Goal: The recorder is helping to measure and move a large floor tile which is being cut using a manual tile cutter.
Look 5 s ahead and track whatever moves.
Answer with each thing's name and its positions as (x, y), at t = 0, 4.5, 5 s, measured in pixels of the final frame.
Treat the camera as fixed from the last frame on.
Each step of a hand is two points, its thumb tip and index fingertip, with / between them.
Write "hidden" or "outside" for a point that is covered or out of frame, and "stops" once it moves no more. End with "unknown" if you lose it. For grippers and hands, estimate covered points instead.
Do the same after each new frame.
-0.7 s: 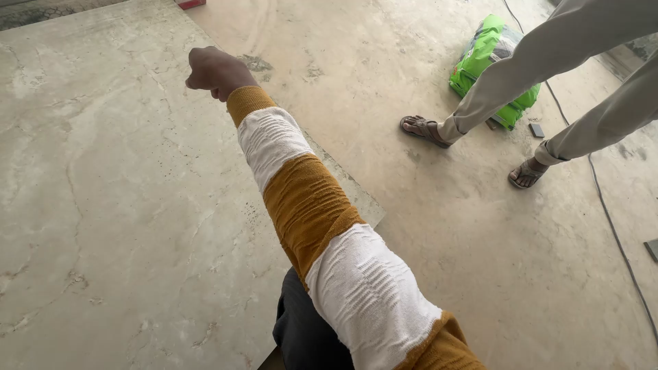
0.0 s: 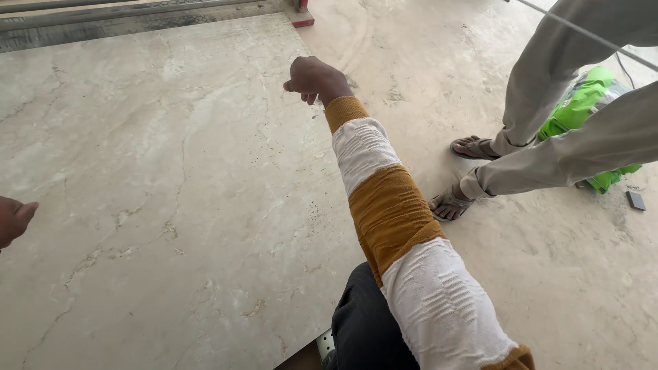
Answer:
right hand: (286, 86)/(299, 87) (307, 61)/(315, 69) (306, 68)/(314, 76)

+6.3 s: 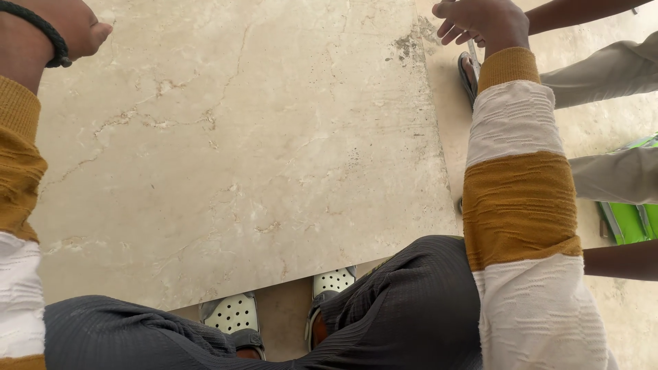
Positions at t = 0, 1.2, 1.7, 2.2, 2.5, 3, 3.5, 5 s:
left hand: (104, 29)/(74, 48) (102, 15)/(72, 33) (100, 8)/(71, 28) (103, 1)/(74, 17) outside/(72, 17) outside/(74, 13) outside/(72, 14) (97, 2)/(70, 17)
right hand: (447, 16)/(443, 36) (454, 9)/(458, 17) (457, 12)/(461, 15) (461, 15)/(464, 20) (463, 14)/(465, 17) (462, 15)/(465, 20) (461, 12)/(465, 19) (458, 8)/(461, 17)

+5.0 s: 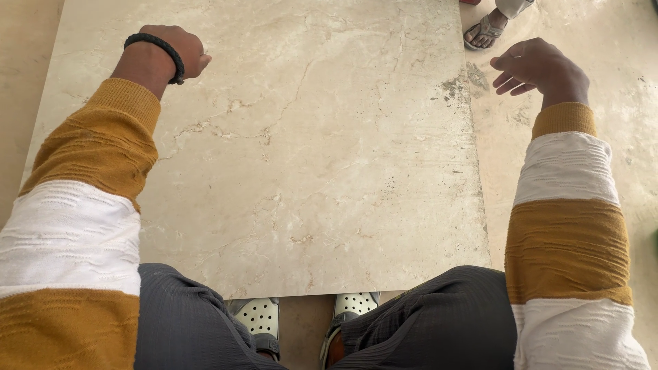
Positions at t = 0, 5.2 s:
large beige marble-patterned floor tile: (288, 108) (208, 108)
left hand: (201, 57)/(181, 68) (132, 304)/(166, 317)
right hand: (495, 61)/(499, 68) outside

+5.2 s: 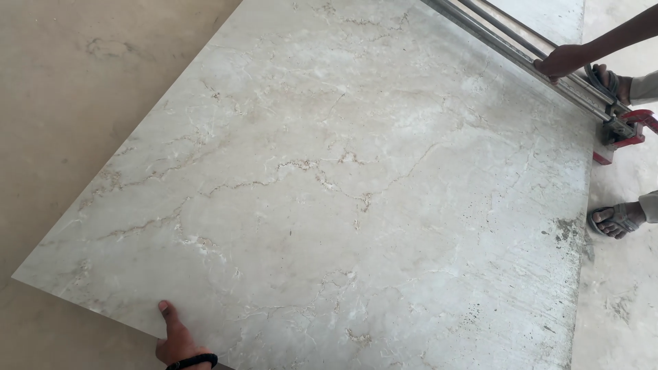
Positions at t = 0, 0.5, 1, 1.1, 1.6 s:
large beige marble-patterned floor tile: (380, 170) (382, 153) (367, 197) (362, 201) (378, 182)
left hand: (162, 298)/(179, 322) (150, 296)/(172, 320) (133, 311)/(155, 325) (138, 309)/(158, 325) (128, 323)/(148, 320)

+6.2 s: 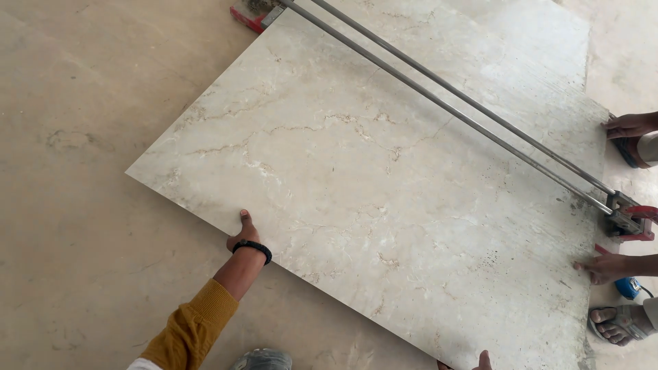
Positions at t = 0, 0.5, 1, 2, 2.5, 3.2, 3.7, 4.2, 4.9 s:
large beige marble-patterned floor tile: (401, 149) (404, 158) (412, 163) (384, 163) (386, 163) (384, 161) (373, 189) (366, 211) (365, 206)
left hand: (243, 209)/(237, 240) (254, 210)/(247, 239) (246, 217)/(236, 248) (218, 232)/(227, 242) (222, 233)/(232, 238) (214, 239)/(219, 241) (205, 244)/(215, 242) (200, 253)/(210, 249) (201, 253)/(210, 251)

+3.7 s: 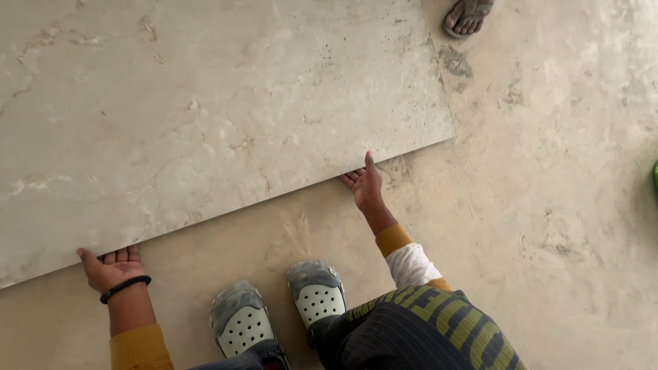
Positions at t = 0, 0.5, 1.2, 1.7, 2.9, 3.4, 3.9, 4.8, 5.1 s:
large beige marble-patterned floor tile: (190, 67) (205, 98) (200, 93) (199, 88) (181, 46) (181, 26) (178, 16) (187, 3) (183, 1)
left hand: (76, 253)/(94, 240) (81, 263)/(96, 249) (81, 262)/(99, 251) (79, 245)/(102, 236) (96, 226)/(111, 224) (94, 219)/(111, 218) (93, 218)/(110, 217) (94, 208)/(110, 208) (93, 209)/(108, 207)
right hand: (370, 155)/(358, 158) (366, 149)/(354, 152) (364, 155)/(353, 157) (365, 157)/(358, 160) (363, 158)/(362, 161) (369, 162)/(368, 166) stops

